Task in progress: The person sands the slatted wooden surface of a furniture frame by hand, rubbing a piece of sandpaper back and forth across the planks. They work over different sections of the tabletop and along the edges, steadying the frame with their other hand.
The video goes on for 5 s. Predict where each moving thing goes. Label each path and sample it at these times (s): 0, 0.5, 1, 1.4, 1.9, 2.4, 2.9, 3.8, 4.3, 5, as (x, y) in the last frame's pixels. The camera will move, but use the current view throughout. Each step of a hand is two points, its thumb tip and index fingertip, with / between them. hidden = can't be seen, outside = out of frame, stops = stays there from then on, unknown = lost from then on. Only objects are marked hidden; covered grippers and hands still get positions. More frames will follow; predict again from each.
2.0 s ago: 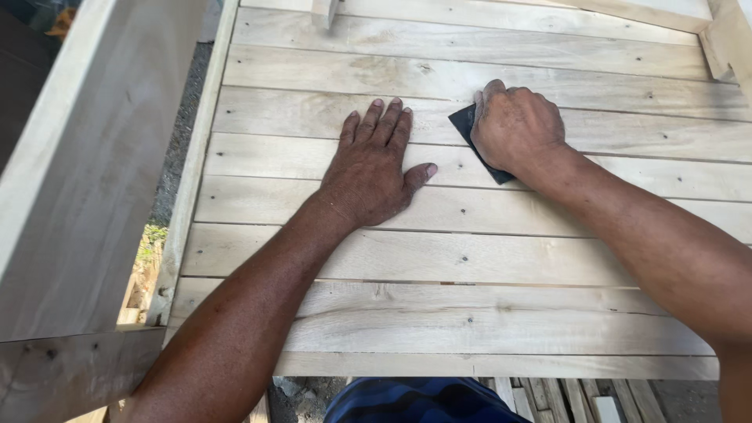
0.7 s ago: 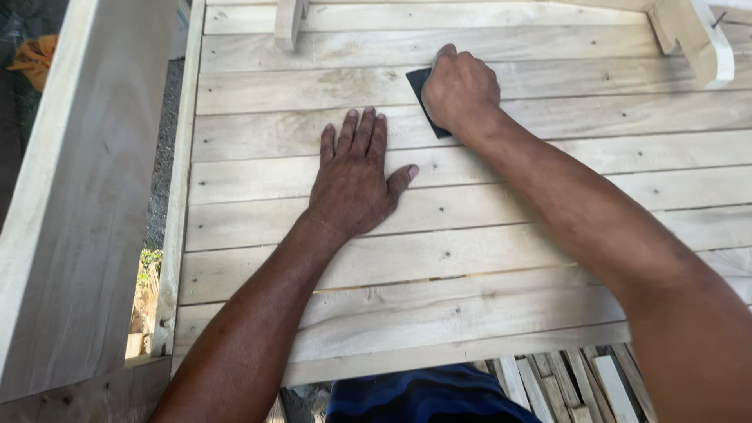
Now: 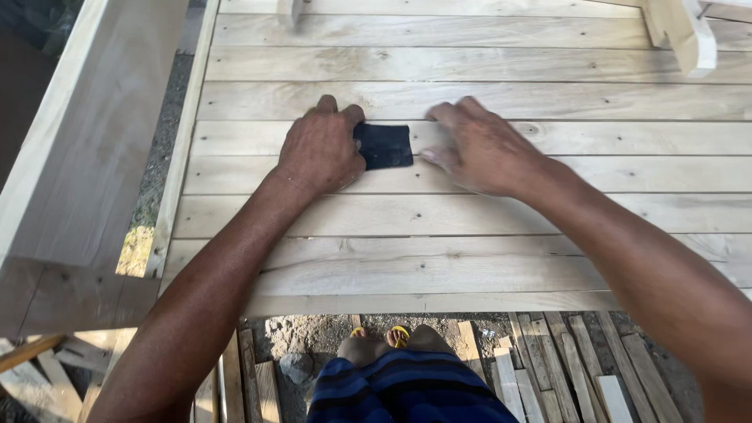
black sandpaper piece: (382, 146) (415, 156) (366, 106) (361, 109) (360, 153) (367, 119) (382, 95) (377, 131) (409, 101) (396, 100)
left hand: (353, 160)/(353, 121) (408, 147)/(388, 131) (349, 109)/(337, 78) (344, 92)/(333, 67) (363, 77)/(343, 86) (362, 41)/(355, 54) (370, 29)/(364, 41) (388, 44)/(376, 68) (401, 41)/(392, 60) (396, 41)/(387, 62)
right hand: (426, 154)/(436, 124) (424, 104)/(423, 69) (431, 86)/(430, 58) (433, 86)/(430, 60) (436, 84)/(434, 60) (438, 83)/(438, 58) (438, 84)/(438, 60) (438, 86)/(441, 63) stops

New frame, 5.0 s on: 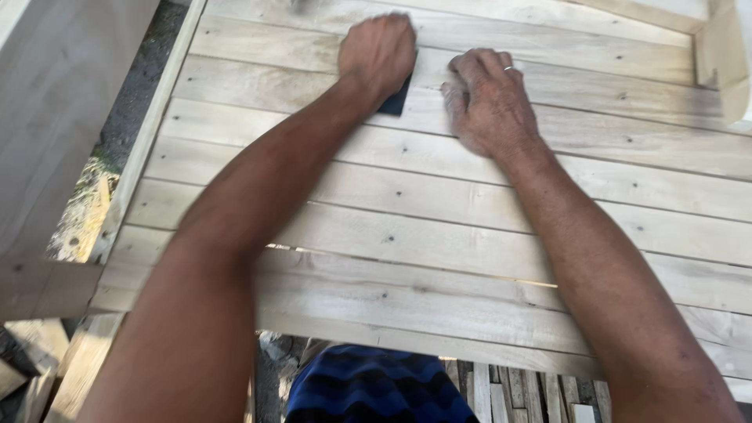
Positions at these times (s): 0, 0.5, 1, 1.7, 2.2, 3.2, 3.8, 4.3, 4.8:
black sandpaper piece: (397, 99) (393, 94) (380, 140) (391, 100) (359, 135) (380, 87) (371, 112) (381, 83) (367, 129)
left hand: (405, 34)/(393, 56) (392, 25)/(385, 44) (396, 51)/(381, 71) (384, 29)/(374, 43) (376, 43)/(364, 53) (374, 18)/(366, 35) (379, 28)/(368, 44) (375, 18)/(368, 36) (371, 33)/(363, 46)
right hand: (448, 89)/(455, 69) (445, 89)/(454, 66) (445, 91)/(452, 68) (408, 107)/(412, 82) (420, 102)/(418, 80) (427, 97)/(423, 80) stops

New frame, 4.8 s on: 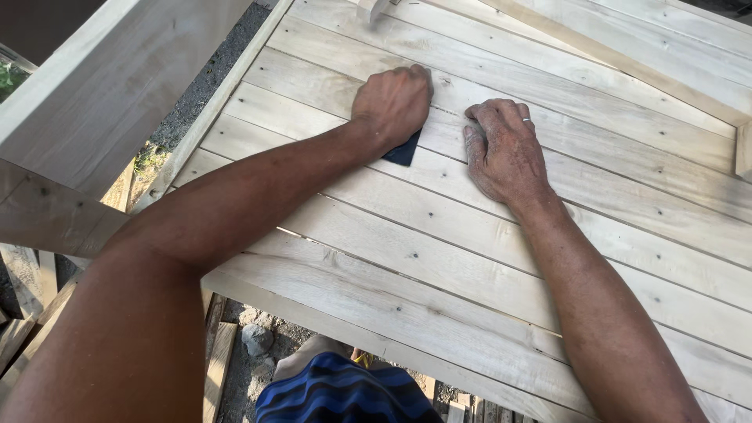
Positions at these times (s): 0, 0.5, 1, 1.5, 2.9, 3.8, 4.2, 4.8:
black sandpaper piece: (405, 149) (405, 135) (424, 107) (409, 132) (425, 102) (393, 119) (383, 117) (378, 131)
left hand: (430, 63)/(420, 73) (430, 59)/(421, 67) (433, 48)/(423, 61) (429, 62)/(418, 75) (431, 41)/(422, 54) (404, 53)/(394, 65) (393, 51)/(383, 69) (405, 60)/(395, 78)

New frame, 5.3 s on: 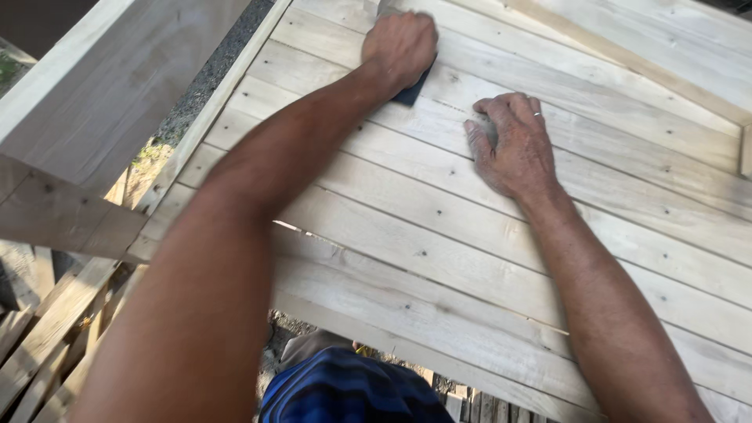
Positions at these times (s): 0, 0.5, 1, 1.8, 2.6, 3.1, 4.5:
black sandpaper piece: (412, 90) (426, 99) (378, 131) (362, 128) (382, 111) (409, 145) (405, 156)
left hand: (430, 27)/(419, 43) (438, 32)/(429, 46) (403, 53)/(391, 66) (380, 52)/(367, 63) (398, 42)/(388, 51) (416, 63)/(408, 74) (407, 83)/(400, 95)
right hand: (472, 127)/(479, 109) (471, 127)/(479, 110) (468, 126)/(476, 109) (473, 128)/(480, 112) (470, 124)/(479, 108) (469, 124)/(478, 108) (452, 131)/(466, 106)

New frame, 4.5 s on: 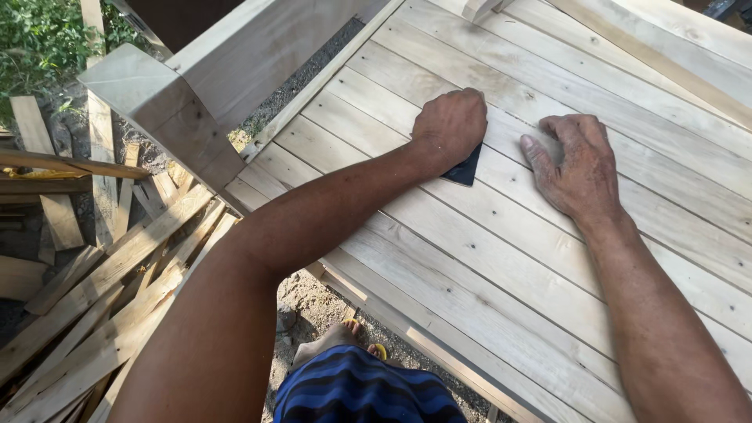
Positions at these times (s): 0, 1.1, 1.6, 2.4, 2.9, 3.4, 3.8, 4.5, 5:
black sandpaper piece: (465, 167) (305, 113) (290, 119) (312, 113) (306, 120) (323, 111) (336, 86) (343, 79) (307, 130)
left hand: (482, 98)/(472, 109) (270, 60)/(271, 22) (243, 53)/(257, 3) (267, 65)/(270, 21) (257, 59)/(256, 50) (249, 67)/(250, 41) (252, 63)/(256, 43) (248, 69)/(247, 52) (247, 69)/(247, 28)
right hand: (518, 147)/(536, 127) (317, 132)/(294, 135) (294, 135)/(269, 136) (328, 117)/(302, 127) (314, 142)/(276, 130) (335, 124)/(296, 116) (352, 123)/(334, 122) (357, 112)/(333, 107) (327, 126)/(296, 115)

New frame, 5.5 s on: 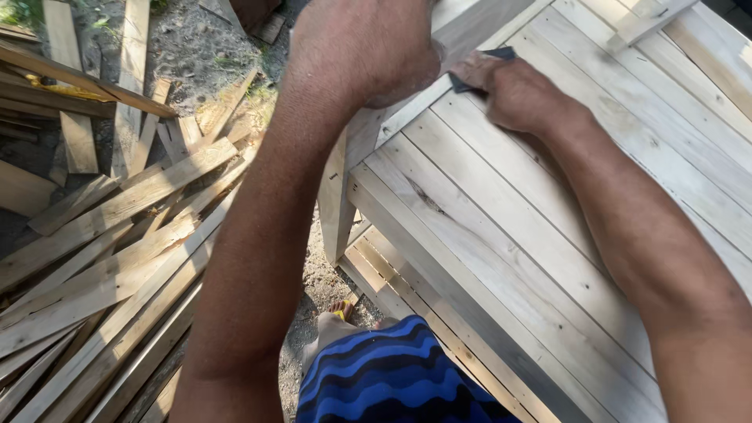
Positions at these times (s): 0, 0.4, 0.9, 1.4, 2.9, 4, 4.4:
black sandpaper piece: (477, 71) (459, 86) (414, 129) (467, 70) (465, 77) (451, 84) (430, 101)
left hand: (415, 55)/(412, 16) (407, 51)/(405, 29) (410, 50)/(414, 11) (422, 63)/(414, 16) (422, 74)/(388, 58) (420, 68)/(385, 59) (418, 67)/(390, 49)
right hand: (460, 111)/(423, 92) (446, 122)/(417, 116) (444, 136)/(403, 118) (478, 100)/(449, 75) (469, 83)/(453, 74) (431, 107)/(421, 103) (423, 133)/(412, 110)

